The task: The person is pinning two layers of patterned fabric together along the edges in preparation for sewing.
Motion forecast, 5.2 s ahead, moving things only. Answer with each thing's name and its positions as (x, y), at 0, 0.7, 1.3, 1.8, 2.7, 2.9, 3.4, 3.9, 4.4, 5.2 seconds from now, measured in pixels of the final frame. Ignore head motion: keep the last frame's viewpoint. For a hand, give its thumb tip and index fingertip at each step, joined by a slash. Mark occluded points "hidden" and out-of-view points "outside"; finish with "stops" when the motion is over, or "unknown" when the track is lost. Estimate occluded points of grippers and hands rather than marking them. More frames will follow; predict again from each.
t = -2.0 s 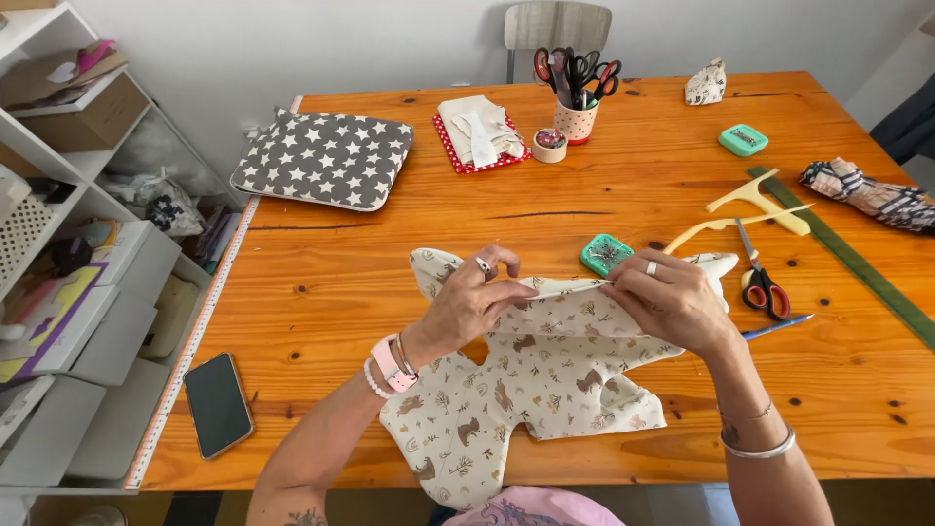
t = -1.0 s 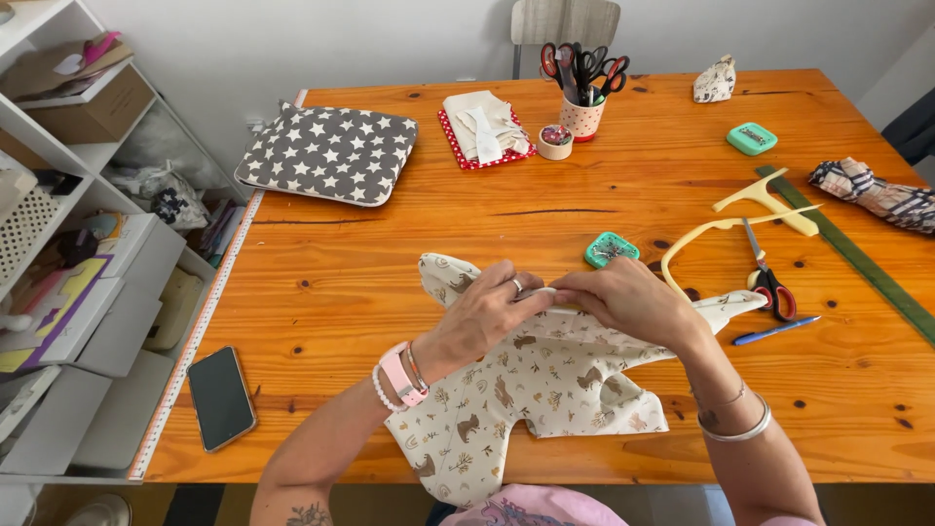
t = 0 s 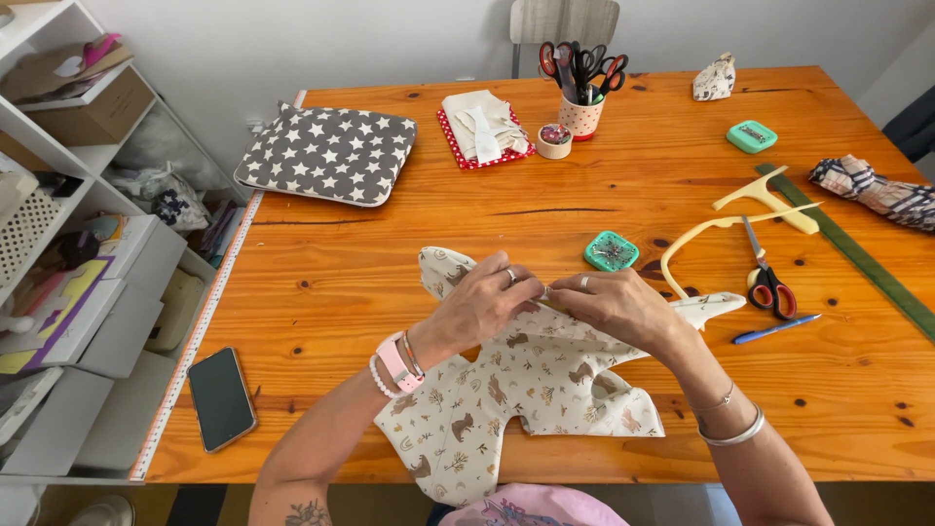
left hand: (540, 300)/(536, 296) (539, 305)/(529, 294) (536, 299)/(532, 305) (534, 281)/(537, 287) (533, 290)/(545, 278) (531, 289)/(543, 279) (532, 286)/(536, 282) (529, 281)/(524, 279) (535, 281)/(536, 280) (541, 276)/(541, 277)
right hand: (565, 299)/(558, 304) (555, 295)/(554, 293) (571, 307)/(572, 289) (558, 301)/(570, 281) (567, 284)/(564, 290) (566, 286)/(559, 292) (559, 305)/(562, 284) (561, 287)/(565, 287) (565, 282)/(569, 284) (598, 284)/(611, 284)

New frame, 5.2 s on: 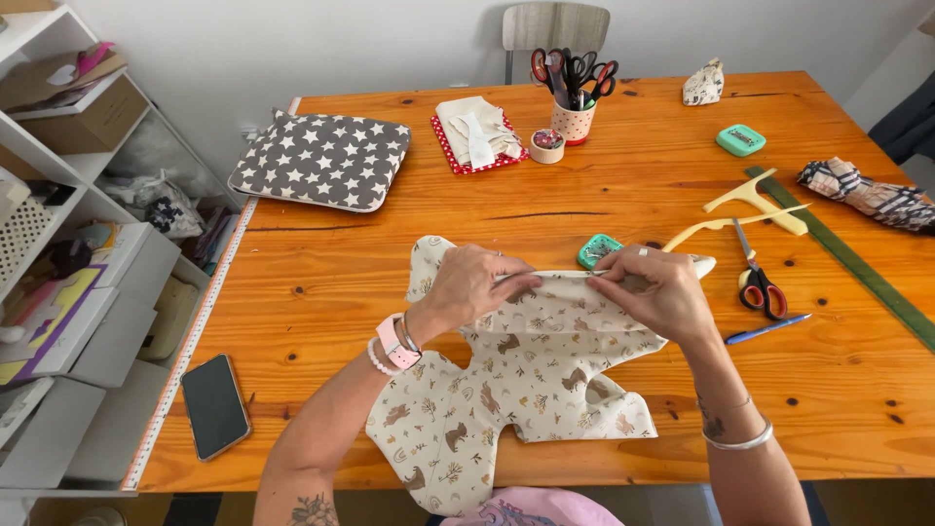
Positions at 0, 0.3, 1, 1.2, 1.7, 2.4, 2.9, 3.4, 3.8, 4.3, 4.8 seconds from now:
cream animal-print fabric piece: (520, 362) (529, 351) (529, 342) (524, 339) (524, 335) (524, 340) (526, 338) (524, 342) (519, 343) (519, 345) (519, 354)
left hand: (535, 278)/(535, 280) (518, 265)/(517, 257) (521, 249)/(514, 251) (509, 245)/(502, 244) (511, 232)/(507, 232) (537, 258)/(534, 255) (528, 260)/(534, 268) (521, 274)/(528, 279) (518, 275)/(526, 278) (548, 281)/(541, 250) (555, 287)/(553, 282)
right hand: (591, 285)/(604, 285) (696, 222)/(713, 210) (668, 344)/(680, 347) (673, 346)/(689, 348) (671, 338)/(679, 340) (539, 269)/(535, 264) (544, 272)/(541, 271) (541, 282)/(536, 283) (534, 285)/(532, 284) (561, 261)/(566, 266) (581, 279)/(587, 280)

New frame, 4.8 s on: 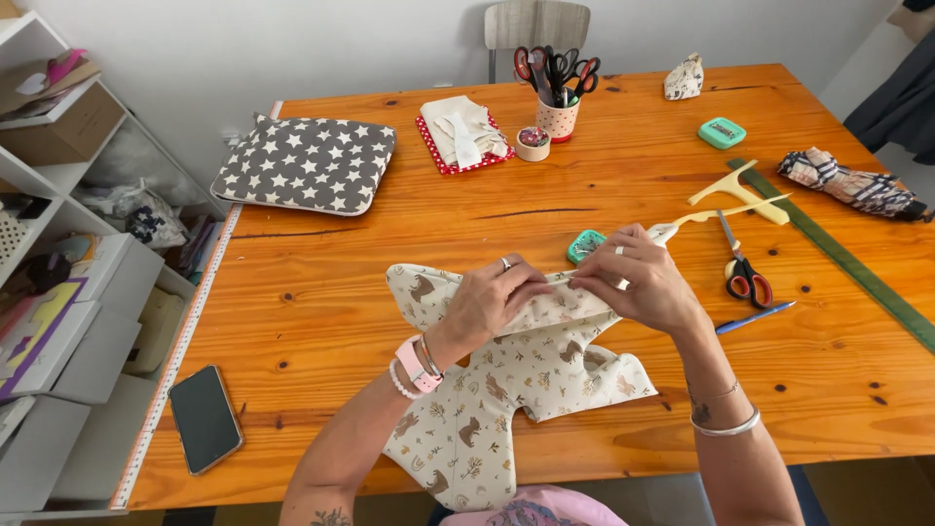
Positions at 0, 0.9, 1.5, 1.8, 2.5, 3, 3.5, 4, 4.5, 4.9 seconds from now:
left hand: (548, 287)/(546, 282) (544, 267)/(536, 270) (547, 249)/(541, 250) (549, 251)/(547, 254) (541, 261)/(542, 262) (531, 274)/(540, 272) (530, 278)/(536, 279) (513, 249)/(515, 249) (557, 275)/(536, 266) (555, 263)/(551, 258)
right hand: (574, 278)/(579, 278) (641, 235)/(661, 224) (681, 360)/(688, 363) (566, 290)/(562, 283) (553, 278)/(549, 272) (546, 283)/(544, 284) (541, 286)/(554, 288) (561, 250)/(568, 240) (565, 262)/(578, 246) (576, 244)/(585, 255)

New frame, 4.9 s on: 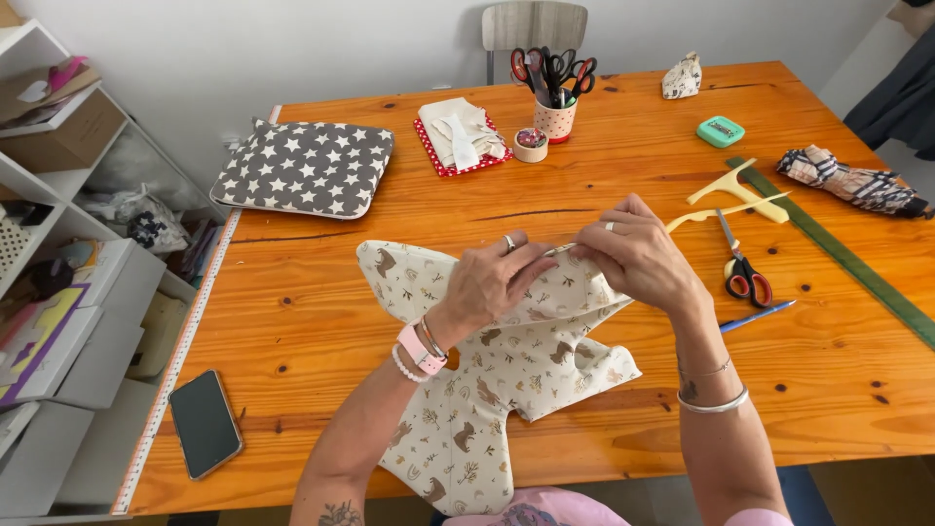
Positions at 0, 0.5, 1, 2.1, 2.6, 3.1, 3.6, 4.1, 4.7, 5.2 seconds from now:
left hand: (554, 263)/(550, 259) (500, 252)/(486, 262) (516, 251)/(513, 234) (521, 270)/(523, 271) (522, 267)/(525, 272) (533, 271)/(538, 266) (533, 277)/(528, 277) (533, 282)/(536, 268) (528, 273)/(525, 261) (523, 272)/(522, 264)
right hand: (575, 244)/(584, 255) (606, 246)/(608, 245) (591, 219)/(603, 176) (546, 269)/(568, 263) (544, 270)/(567, 265) (541, 274)/(560, 269) (566, 275)/(580, 262) (545, 267)/(562, 270) (554, 263)/(540, 276) (546, 271)/(535, 272)

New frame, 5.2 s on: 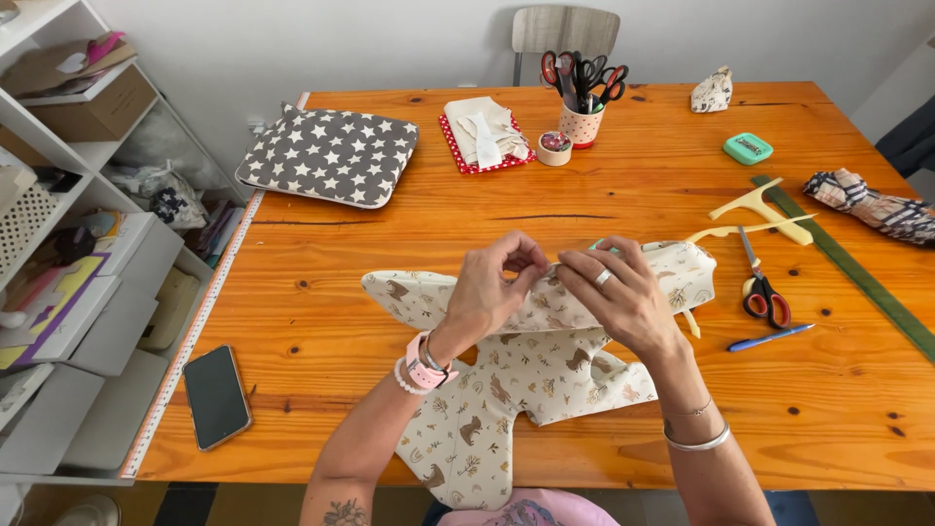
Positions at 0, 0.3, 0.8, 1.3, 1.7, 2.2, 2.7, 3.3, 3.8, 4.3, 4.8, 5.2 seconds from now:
cream animal-print fabric piece: (520, 355) (519, 354) (511, 354) (510, 355) (515, 352) (517, 347) (510, 327) (510, 321) (510, 326) stops
left hand: (545, 271)/(545, 264) (548, 288)/(552, 261) (547, 285)/(547, 272) (552, 281)/(553, 275) (561, 287)/(565, 261) (559, 265)/(555, 258) (524, 231)/(519, 228) (532, 218)/(530, 215) (537, 225)/(543, 228) (543, 229)/(547, 231) (542, 233)/(550, 235) (532, 242)/(543, 233)
right hand: (571, 272)/(559, 273) (568, 269)/(561, 275) (561, 287)/(566, 289) (581, 271)/(570, 280) (584, 261)/(575, 262) (577, 251)/(575, 251) (672, 235)/(671, 233) (642, 253)/(642, 253) (547, 248)/(558, 254) (551, 248)/(561, 263) (546, 249)/(555, 257) (541, 257)/(547, 257)

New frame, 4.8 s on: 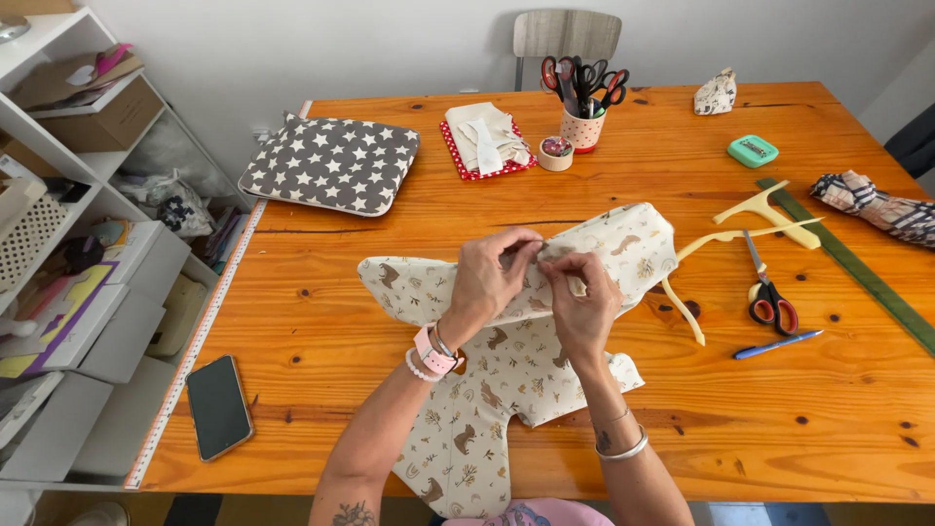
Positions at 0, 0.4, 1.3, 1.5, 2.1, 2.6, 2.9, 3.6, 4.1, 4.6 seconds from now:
cream animal-print fabric piece: (511, 340) (510, 342) (520, 353) (517, 354) (517, 343) (503, 331) (491, 327) (504, 340) (498, 344) (515, 335)
open green tin of pins: hidden hidden hidden hidden hidden hidden (620, 267) (620, 267) (614, 257) (660, 249)
left hand: (539, 244)/(547, 246) (530, 253)/(540, 244) (487, 271)/(478, 265) (490, 267)/(481, 265) (443, 236)/(430, 228) (485, 222)/(471, 205) (499, 271)/(498, 233) (501, 260)/(507, 242) (501, 282)/(513, 262) (534, 280)/(528, 248)
right hand: (544, 260)/(552, 268) (539, 268)/(545, 268) (572, 258)/(575, 220) (574, 265)/(577, 246) (626, 234)/(633, 230) (528, 229)/(527, 206) (502, 213)/(495, 177) (571, 351)/(561, 333) (596, 272)/(628, 240) (528, 254)/(512, 240)

